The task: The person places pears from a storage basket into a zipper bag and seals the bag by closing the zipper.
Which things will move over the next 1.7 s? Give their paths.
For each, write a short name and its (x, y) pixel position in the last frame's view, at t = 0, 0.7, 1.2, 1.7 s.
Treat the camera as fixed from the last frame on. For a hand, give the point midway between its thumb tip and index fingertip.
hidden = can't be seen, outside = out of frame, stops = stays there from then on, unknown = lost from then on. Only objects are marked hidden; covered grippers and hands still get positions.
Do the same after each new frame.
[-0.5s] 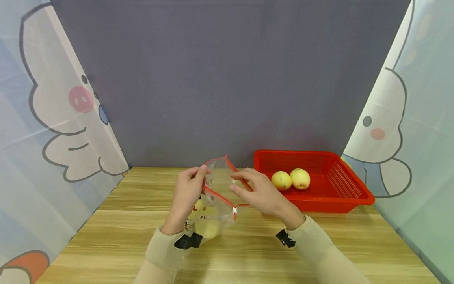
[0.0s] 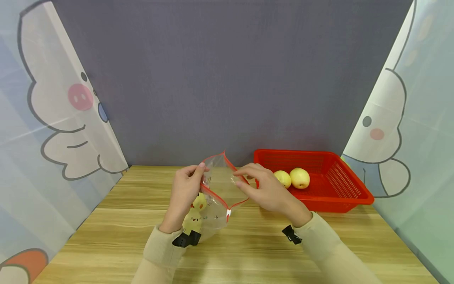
right hand: (233, 183) (246, 177) (253, 169) (256, 164)

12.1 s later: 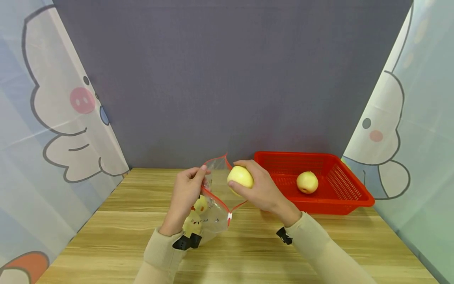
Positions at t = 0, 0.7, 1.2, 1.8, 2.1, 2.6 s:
yellow pear: (240, 181) (210, 223) stops
right hand: (231, 176) (230, 177) (237, 176) (247, 173) (254, 172) (264, 172)

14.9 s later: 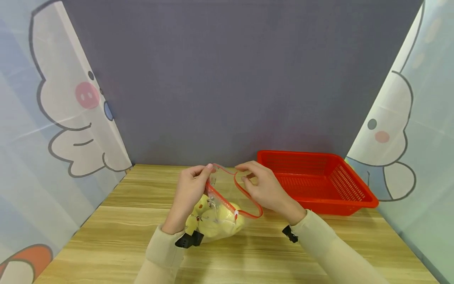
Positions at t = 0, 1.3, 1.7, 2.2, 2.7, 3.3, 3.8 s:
clear bag with red zipper: (220, 207) (223, 209) (223, 212) (226, 211) (221, 207) (220, 202) (218, 192)
yellow pear: (191, 224) (191, 224) (191, 224) (191, 224) (191, 224) (196, 225) (201, 212)
yellow pear: (210, 223) (210, 223) (210, 223) (210, 223) (214, 221) (219, 218) (220, 214)
yellow pear: (230, 217) (232, 219) (231, 222) (232, 221) (232, 221) (238, 199) (240, 197)
left hand: (213, 171) (220, 172) (221, 178) (220, 204) (229, 243) (210, 190) (185, 166)
right hand: (237, 177) (238, 177) (239, 174) (240, 173) (241, 173) (246, 171) (259, 165)

